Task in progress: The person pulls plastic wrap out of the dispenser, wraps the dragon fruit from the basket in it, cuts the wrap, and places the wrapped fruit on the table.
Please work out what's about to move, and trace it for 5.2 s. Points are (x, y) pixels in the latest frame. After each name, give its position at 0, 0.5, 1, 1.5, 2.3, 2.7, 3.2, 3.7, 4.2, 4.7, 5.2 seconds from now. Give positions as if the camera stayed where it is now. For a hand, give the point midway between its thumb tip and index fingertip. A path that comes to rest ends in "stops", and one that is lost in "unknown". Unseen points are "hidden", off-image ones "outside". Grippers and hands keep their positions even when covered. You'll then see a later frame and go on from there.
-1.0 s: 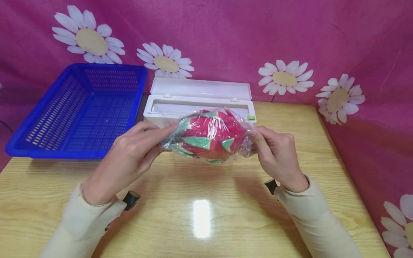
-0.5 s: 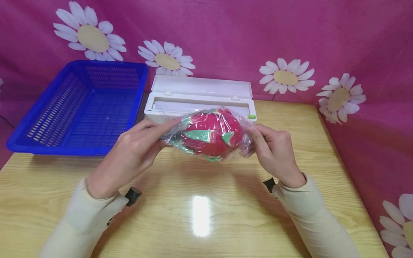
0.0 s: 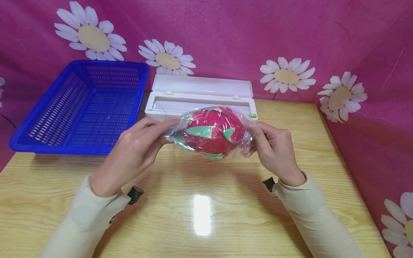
red and green dragon fruit: (210, 132) (210, 128) (210, 127) (208, 129) (207, 136) (205, 139) (203, 142) (202, 145) (201, 147) stops
clear plastic wrap sheet: (211, 130) (211, 126) (212, 126) (210, 128) (207, 134) (206, 136) (204, 138) (202, 140) (202, 142) stops
left hand: (177, 130) (177, 127) (175, 125) (173, 126) (175, 132) (177, 135) (180, 137) (180, 139) (180, 142) (182, 146) (182, 147)
right hand: (245, 129) (248, 126) (250, 129) (242, 137) (238, 146) (236, 149) (233, 150) (231, 153) (229, 154) stops

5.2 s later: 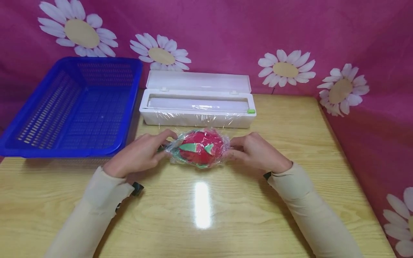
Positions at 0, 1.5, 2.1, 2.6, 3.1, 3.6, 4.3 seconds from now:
clear plastic wrap sheet: (199, 143) (208, 143) (222, 141) stops
left hand: (178, 146) (190, 146) (188, 142) (187, 127) (201, 111) (211, 104) (227, 96)
right hand: (226, 152) (232, 146) (235, 134) (250, 113) (248, 111) (247, 115) (247, 117)

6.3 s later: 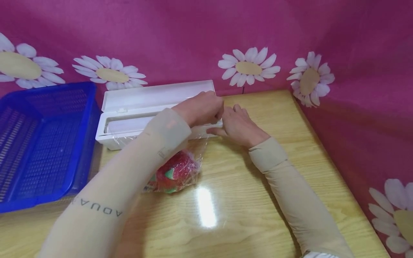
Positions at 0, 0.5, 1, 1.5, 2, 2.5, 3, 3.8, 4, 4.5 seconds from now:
left hand: (214, 119) (214, 123) (210, 122) (199, 120) (196, 122) (185, 124) (173, 125) (166, 130) (161, 129) (135, 129)

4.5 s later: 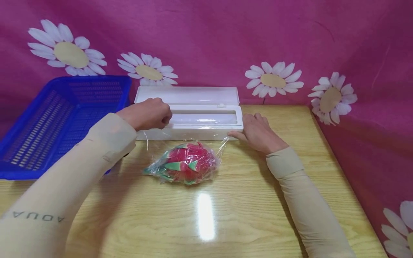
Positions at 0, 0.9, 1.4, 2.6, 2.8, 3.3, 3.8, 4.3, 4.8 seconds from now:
left hand: (165, 123) (157, 121) (156, 121) (148, 124) (148, 124) (148, 125) (147, 125) (147, 126) (143, 124)

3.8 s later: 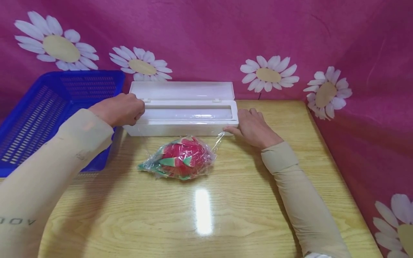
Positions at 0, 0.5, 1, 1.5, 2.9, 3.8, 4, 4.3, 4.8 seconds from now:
left hand: (141, 121) (141, 123) (137, 120) (136, 117) (148, 130) (151, 133) (152, 130) stops
right hand: (232, 126) (232, 126) (231, 124) (231, 125) (238, 134) (232, 134) (227, 132) (224, 131) (221, 133)

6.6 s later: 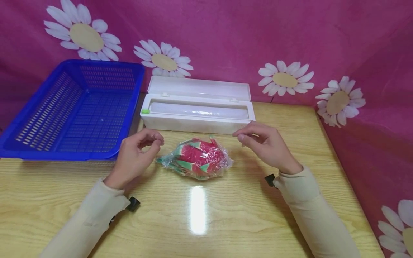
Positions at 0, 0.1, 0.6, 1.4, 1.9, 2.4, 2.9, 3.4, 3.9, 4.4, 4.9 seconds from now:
clear plastic wrap sheet: (198, 153) (199, 154) (200, 156) (199, 157) (199, 158) (200, 159) (208, 160) stops
left hand: (165, 140) (166, 141) (178, 163) (181, 168) (183, 170) (186, 159) (209, 154) stops
right hand: (238, 136) (238, 139) (229, 160) (222, 170) (222, 171) (227, 159) (221, 163) (220, 162) (221, 162) stops

